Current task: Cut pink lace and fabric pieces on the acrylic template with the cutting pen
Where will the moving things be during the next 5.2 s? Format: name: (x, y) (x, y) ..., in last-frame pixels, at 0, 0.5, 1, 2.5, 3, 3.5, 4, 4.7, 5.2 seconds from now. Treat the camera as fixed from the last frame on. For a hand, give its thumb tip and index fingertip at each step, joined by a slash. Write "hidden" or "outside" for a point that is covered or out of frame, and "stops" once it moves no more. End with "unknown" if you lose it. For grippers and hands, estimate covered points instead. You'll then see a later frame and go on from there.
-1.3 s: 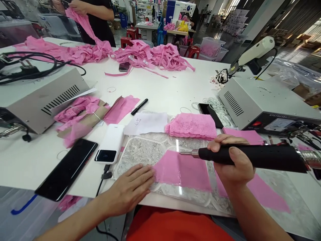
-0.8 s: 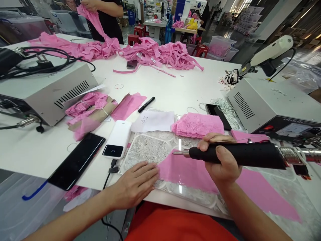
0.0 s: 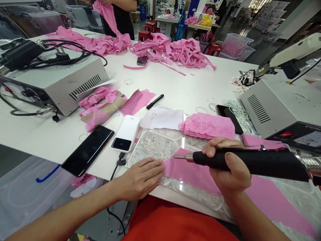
black handheld cutting pen: (253, 162) (246, 162) (237, 167) (247, 172) outside outside outside outside outside
left hand: (159, 182)/(167, 175) (159, 183)/(166, 175) (158, 184)/(165, 178) (156, 184)/(163, 178) (207, 192)/(213, 191) (242, 200)/(246, 189) (243, 201)/(244, 188) (244, 201)/(245, 189) (248, 210)/(250, 200)
right hand: (226, 153)/(221, 148) (219, 153)/(215, 151) (212, 159)/(207, 155) (221, 163)/(217, 157) outside outside outside outside outside

